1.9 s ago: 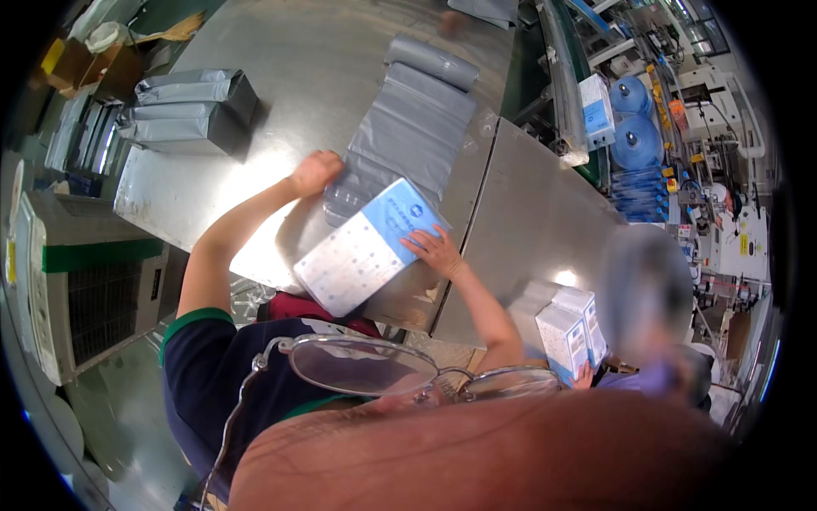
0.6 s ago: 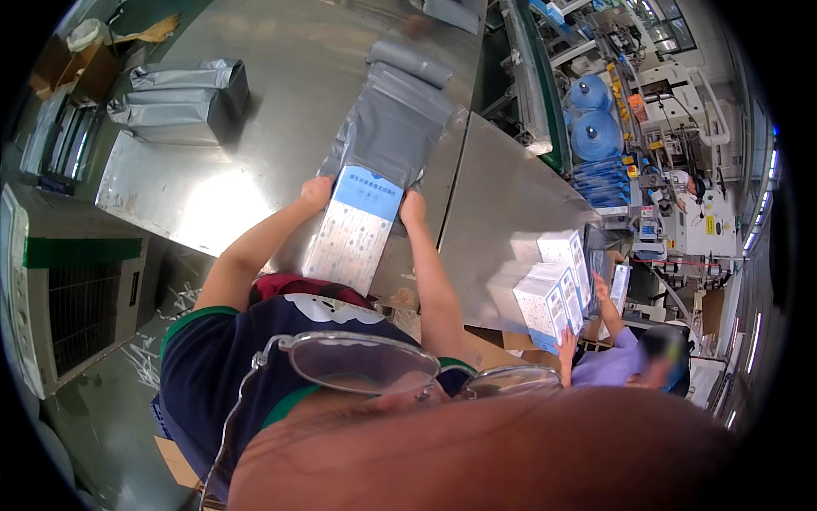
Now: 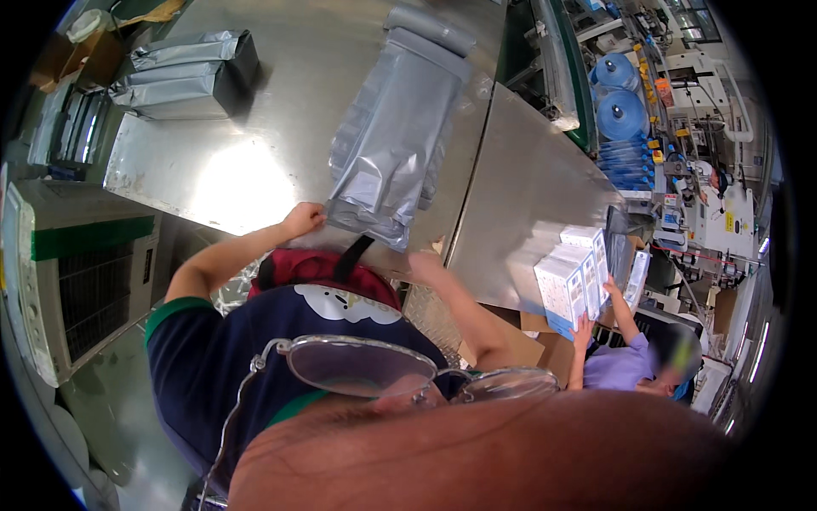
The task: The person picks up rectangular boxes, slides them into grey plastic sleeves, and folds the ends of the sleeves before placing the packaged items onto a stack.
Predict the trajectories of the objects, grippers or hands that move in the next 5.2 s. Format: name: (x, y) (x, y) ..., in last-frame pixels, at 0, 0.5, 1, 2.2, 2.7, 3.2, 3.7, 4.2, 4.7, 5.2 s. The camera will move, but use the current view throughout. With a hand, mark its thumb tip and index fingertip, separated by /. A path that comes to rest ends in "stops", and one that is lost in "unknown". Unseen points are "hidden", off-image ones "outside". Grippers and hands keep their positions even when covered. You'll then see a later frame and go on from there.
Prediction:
grey plastic sleeve: (396, 143) (395, 144) (403, 137) (195, 131) (166, 118) stops
blue and white box: hidden hidden hidden (577, 32) (577, 32) (599, 178) (568, 185) (394, 174) (362, 213) (364, 209)
grey plastic sleeve: hidden hidden hidden (400, 123) (400, 123) (400, 123) (400, 123) (401, 92) (410, 108) (403, 104)
left hand: (325, 216)/(318, 217) (330, 221)/(332, 227) (327, 204)/(337, 200) (156, 130)/(169, 95) (289, 99)/(285, 96) (355, 174)/(352, 171) (302, 216)/(296, 215) (332, 125)/(337, 116) (359, 143)/(365, 137) (351, 140)/(352, 137)
right hand: (406, 259)/(410, 254) (352, 217)/(356, 217) (414, 245)/(409, 229) (342, 207)/(342, 183) (401, 213)/(410, 195) (531, 175)/(558, 171) (561, 202)/(581, 201) (444, 175)/(433, 158) (395, 164)/(400, 149) (421, 163)/(437, 153)

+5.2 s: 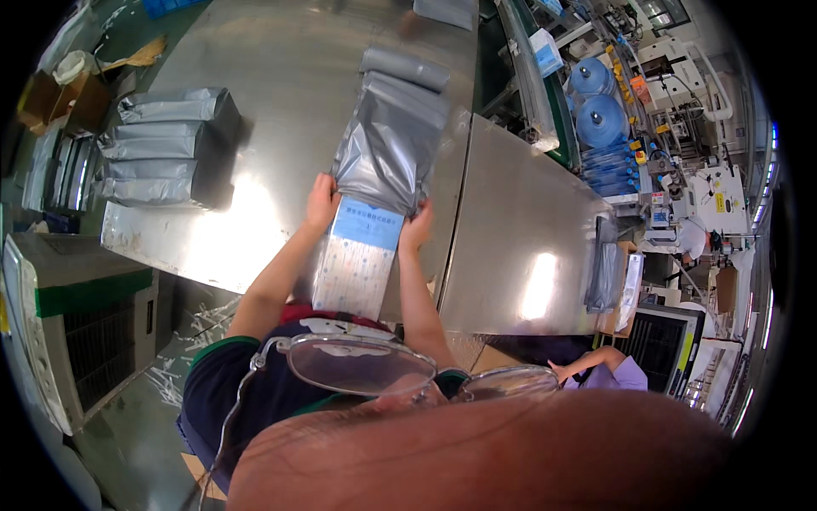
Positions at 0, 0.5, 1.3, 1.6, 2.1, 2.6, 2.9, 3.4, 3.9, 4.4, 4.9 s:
grey plastic sleeve: (388, 151) (381, 192) (378, 194) (386, 186) (381, 161) (222, 243) (166, 202) (150, 210) stops
blue and white box: (546, 54) (546, 54) (546, 54) (546, 54) (546, 54) (546, 54) (546, 54) (569, 255) (488, 228) (374, 259) (363, 255)
grey plastic sleeve: hidden hidden hidden hidden hidden (387, 177) (387, 177) (387, 177) (387, 177) (384, 154) (397, 140)
left hand: (341, 188)/(341, 185) (316, 263)/(312, 259) (306, 272)/(312, 260) (317, 245)/(327, 241) (334, 192)/(332, 182) (178, 254)/(177, 211) (117, 198)/(118, 185) (160, 268)/(150, 259) (296, 195)/(295, 185) (346, 188)/(351, 182) (363, 186)/(364, 183)
right hand: (411, 205)/(425, 193) (396, 277)/(398, 277) (404, 333)/(405, 327) (409, 280)/(402, 265) (397, 224)/(400, 222) (346, 267)/(346, 263) (376, 253)/(379, 240) (558, 261)/(585, 263) (509, 249)/(527, 213) (409, 215)/(411, 204) (414, 195)/(423, 172)

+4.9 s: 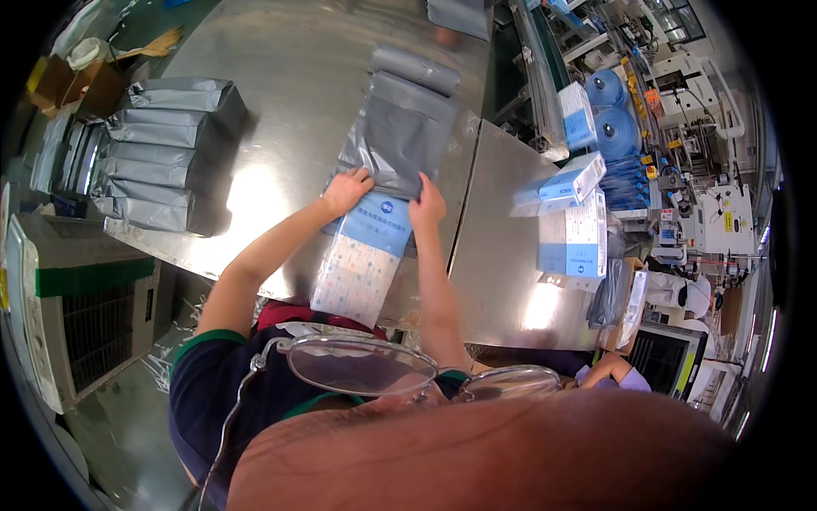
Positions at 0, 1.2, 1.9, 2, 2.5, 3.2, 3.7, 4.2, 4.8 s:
grey plastic sleeve: (398, 143) (382, 192) (385, 179) (390, 166) (291, 240) (130, 236) (194, 82) stops
blue and white box: (571, 181) (571, 181) (571, 181) (571, 181) (571, 181) (571, 181) (575, 199) (454, 219) (357, 262)
grey plastic sleeve: hidden hidden hidden hidden (391, 171) (391, 171) (391, 171) (391, 171) (397, 140)
left hand: (363, 188)/(365, 185) (315, 270)/(317, 275) (330, 219)/(327, 224) (338, 202)/(334, 218) (258, 272)/(254, 220) (103, 231)/(91, 214) (263, 225)/(270, 206) (328, 205)/(337, 191) (372, 181)/(374, 177)
right hand: (416, 199)/(425, 176) (321, 267)/(325, 262) (412, 263)/(413, 257) (415, 237)/(414, 235) (367, 270)/(388, 231) (523, 221)/(537, 200) (521, 213)/(531, 177) (473, 194)/(490, 160) (397, 189)/(411, 177)

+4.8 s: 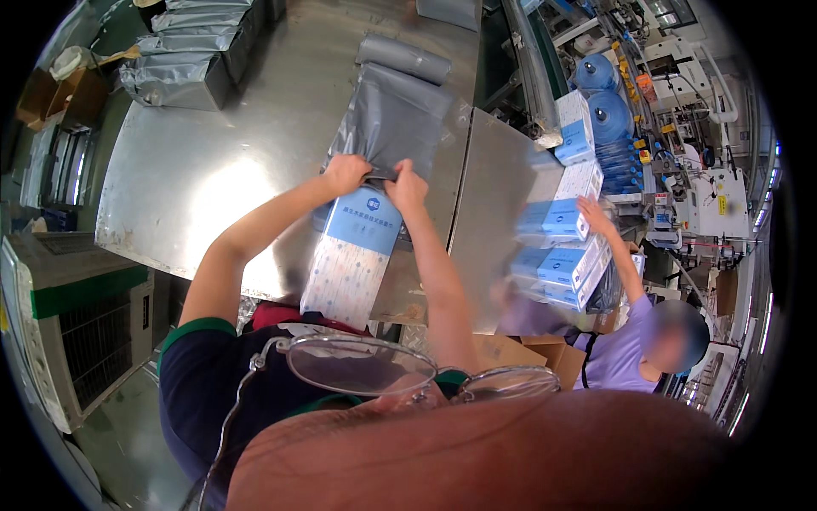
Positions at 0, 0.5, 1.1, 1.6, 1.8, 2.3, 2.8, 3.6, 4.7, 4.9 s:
grey plastic sleeve: (386, 130) (363, 171) (371, 186) (372, 183) (373, 180) (374, 159) (210, 187) (171, 187) stops
blue and white box: hidden (563, 210) (563, 210) (563, 210) (563, 210) (563, 210) (563, 210) (361, 249) (347, 248) hidden
grey plastic sleeve: hidden hidden hidden hidden hidden hidden (367, 162) (380, 141) (371, 155) (357, 206)
left hand: (363, 174)/(364, 170) (314, 238)/(316, 234) (312, 280)/(309, 284) (300, 269)/(314, 253) (315, 251)/(322, 245) (323, 183)/(320, 183) (163, 198)/(164, 161) (326, 179)/(334, 168) (318, 209)/(318, 206) (301, 271)/(304, 266)
right hand: (388, 180)/(402, 167) (390, 257)/(391, 256) (342, 280)/(346, 276) (421, 362)/(417, 357) (405, 277)/(398, 263) (389, 234)/(392, 213) (553, 237)/(569, 236) (421, 234)/(408, 224) (393, 223)/(395, 223) (385, 264)/(383, 261)

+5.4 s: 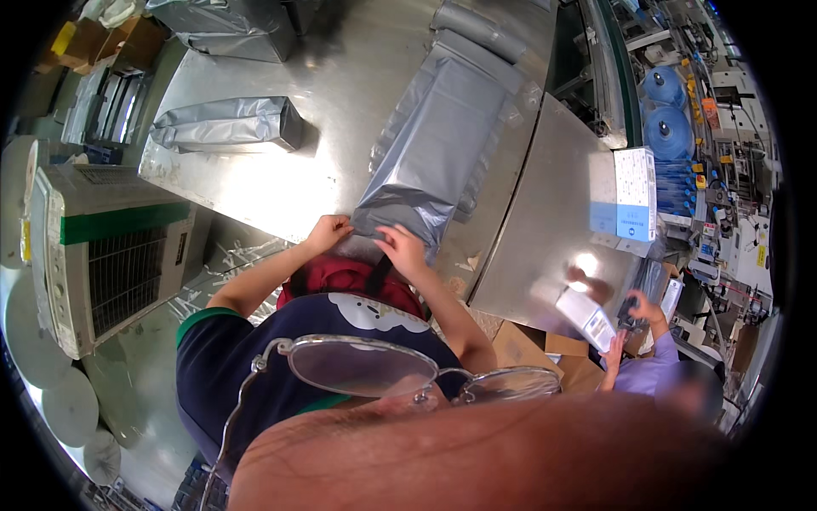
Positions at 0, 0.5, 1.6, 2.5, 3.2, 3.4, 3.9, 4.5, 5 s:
grey plastic sleeve: (428, 156) (428, 158) (447, 132) (235, 165) (211, 119) stops
blue and white box: hidden hidden hidden (621, 18) (621, 18) (621, 18) (621, 18) (616, 208) (429, 200)
left hand: (352, 228)/(345, 233) (355, 233)/(355, 239) (398, 149)/(387, 161) (224, 190)/(235, 136) (199, 128)/(213, 97) (250, 148)/(238, 125) (337, 216)/(337, 188) (333, 183)/(329, 176) (372, 179)/(372, 159)
right hand: (381, 240)/(383, 229) (410, 268)/(415, 259) (463, 202)/(462, 203) (353, 199)/(361, 159) (480, 225)/(501, 219) (477, 224)/(500, 217) (565, 209)/(592, 213) (611, 218)/(617, 216) (488, 199)/(478, 183)

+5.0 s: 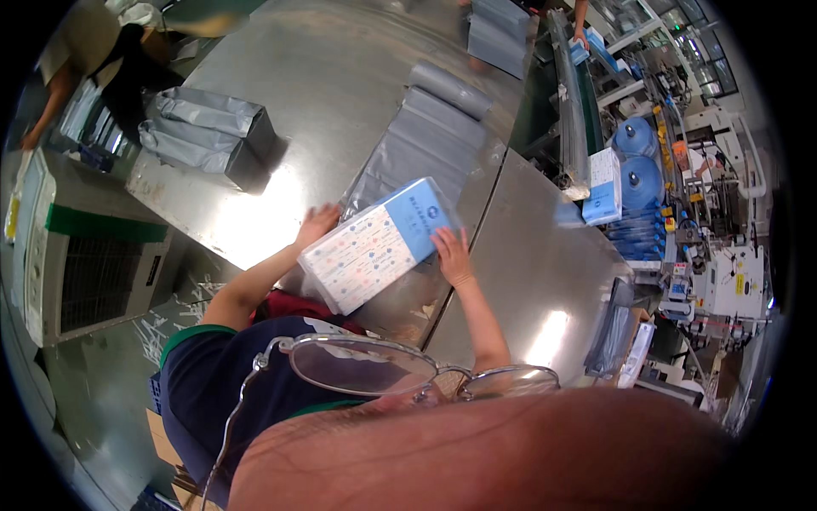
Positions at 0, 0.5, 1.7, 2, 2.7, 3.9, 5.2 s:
blue and white box: (379, 245) (387, 269) (381, 267) (381, 267) hidden hidden hidden
grey plastic sleeve: (408, 160) (413, 163) (421, 169) (415, 162) (386, 201) (394, 202) (284, 207)
left hand: (335, 229)/(337, 209) (358, 224)/(369, 214) (380, 206)/(373, 203) (370, 206)/(367, 202) (327, 271)/(317, 271) (311, 266)/(319, 254) (251, 245)/(256, 187)
right hand: (445, 250)/(435, 234) (413, 216)/(425, 218) (444, 231)/(456, 222) (436, 236)/(436, 235) (380, 311)/(387, 308) (400, 385)/(399, 373) (339, 281)/(355, 240)

